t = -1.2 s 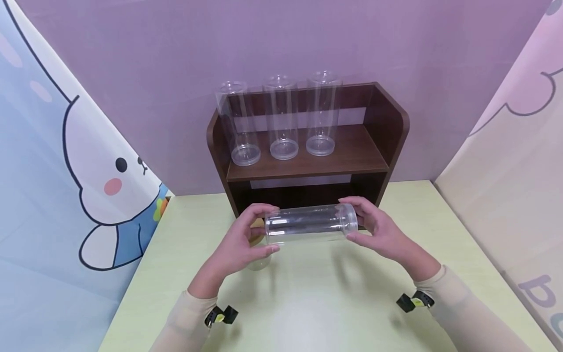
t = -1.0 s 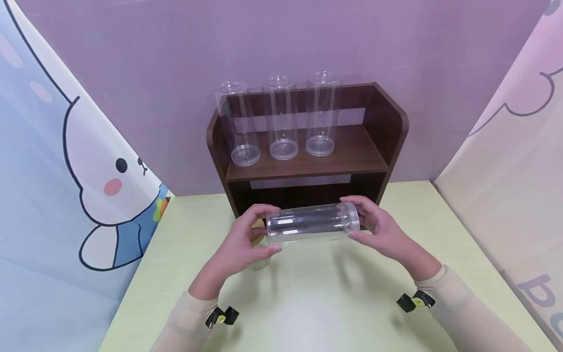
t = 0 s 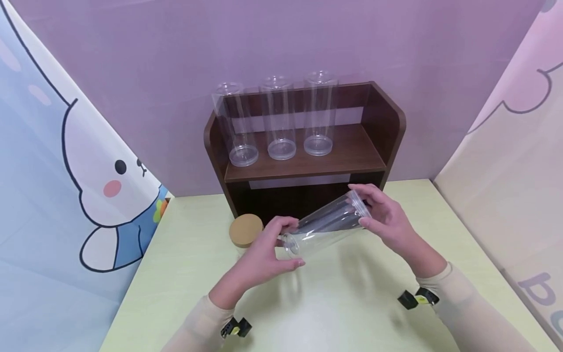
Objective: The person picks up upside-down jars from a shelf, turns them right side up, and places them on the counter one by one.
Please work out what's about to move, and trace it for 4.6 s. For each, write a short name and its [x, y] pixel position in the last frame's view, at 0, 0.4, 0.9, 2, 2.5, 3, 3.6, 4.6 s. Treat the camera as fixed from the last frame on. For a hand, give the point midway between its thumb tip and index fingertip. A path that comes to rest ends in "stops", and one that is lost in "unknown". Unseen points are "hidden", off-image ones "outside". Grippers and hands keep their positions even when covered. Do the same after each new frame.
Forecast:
clear plastic jar with clear lid: [325, 224] [330, 230] [329, 232] [330, 244] [330, 245] [329, 244] [330, 245] [313, 239]
left hand: [300, 243] [307, 252] [303, 248] [254, 215] [228, 199] [224, 192] stops
right hand: [353, 204] [349, 205] [343, 207] [333, 221] [333, 221] [332, 222] [331, 222] [305, 221]

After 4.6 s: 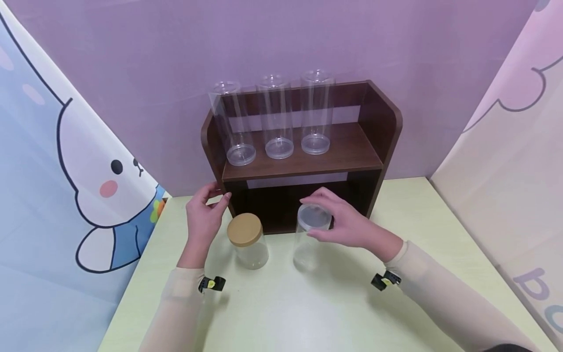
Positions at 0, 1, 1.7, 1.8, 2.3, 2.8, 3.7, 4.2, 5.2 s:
clear plastic jar with clear lid: [311, 238] [289, 232] [284, 234] stops
left hand: [224, 188] [224, 189] [224, 189] [224, 188] [224, 189] [224, 189] [221, 192] [225, 202] [244, 215]
right hand: [303, 219] [278, 216] [272, 221] [271, 222] [271, 223] [271, 223] [296, 218] [316, 211] [332, 201]

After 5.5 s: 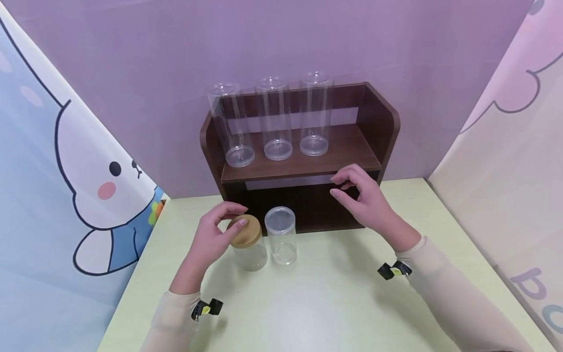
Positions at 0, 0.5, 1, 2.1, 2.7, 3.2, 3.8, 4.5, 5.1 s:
clear plastic jar with clear lid: [316, 114] [316, 114] [316, 114] [316, 114] [315, 114] [315, 114] [319, 114] [322, 123] [331, 144]
right hand: [331, 189] [332, 166] [330, 144] [324, 124] [316, 121] [314, 124] [317, 124] [321, 134] [328, 156]

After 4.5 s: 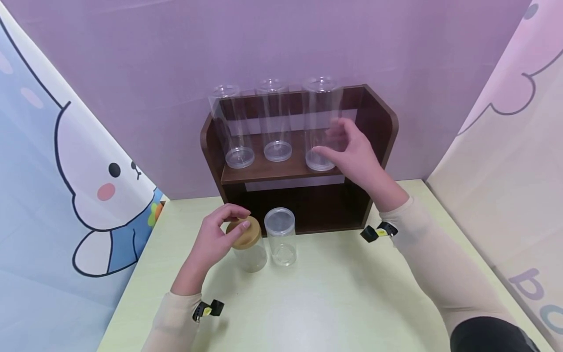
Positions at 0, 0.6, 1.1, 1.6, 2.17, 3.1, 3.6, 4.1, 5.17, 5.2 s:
clear plastic jar with clear lid: [322, 124] [331, 145] [330, 162] [326, 189] [320, 220] [315, 236] [308, 244] [302, 247] stops
left hand: [247, 220] [247, 220] [248, 221] [248, 220] [253, 222] [266, 223] [286, 225] [296, 231] [295, 237] [294, 237]
right hand: [320, 136] [327, 158] [328, 175] [324, 202] [320, 231] [315, 249] [310, 258] [305, 263] stops

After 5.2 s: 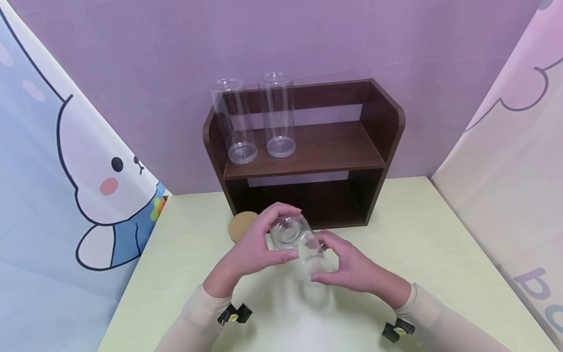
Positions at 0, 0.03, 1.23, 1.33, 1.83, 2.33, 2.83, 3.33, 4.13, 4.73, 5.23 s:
clear plastic jar with clear lid: [300, 244] [300, 244] [309, 241] [309, 241] [306, 233] [302, 226] [304, 226] [309, 227] [323, 227] [341, 227] [341, 229]
left hand: [298, 234] [297, 234] [277, 240] [277, 240] [269, 236] [264, 230] [266, 231] [271, 235] [267, 238] [255, 234] [246, 229]
right hand: [307, 261] [308, 261] [321, 243] [321, 242] [333, 227] [340, 221] [339, 221] [342, 217] [352, 213] [363, 207] [348, 207]

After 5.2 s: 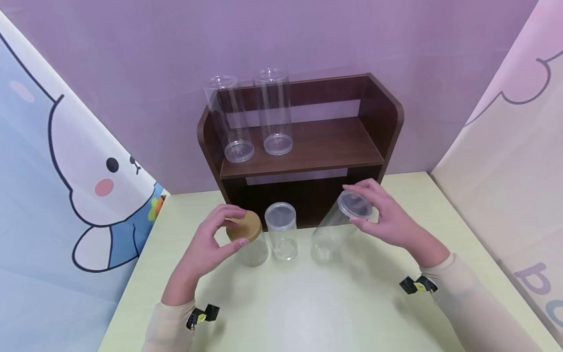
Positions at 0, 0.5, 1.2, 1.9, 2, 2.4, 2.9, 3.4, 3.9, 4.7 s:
clear plastic jar with clear lid: [339, 227] [331, 224] [323, 224] [317, 227] stops
right hand: [346, 204] [329, 205] [318, 206] [310, 212] [309, 213] [308, 214] [308, 213] [313, 212] [338, 206] [385, 183]

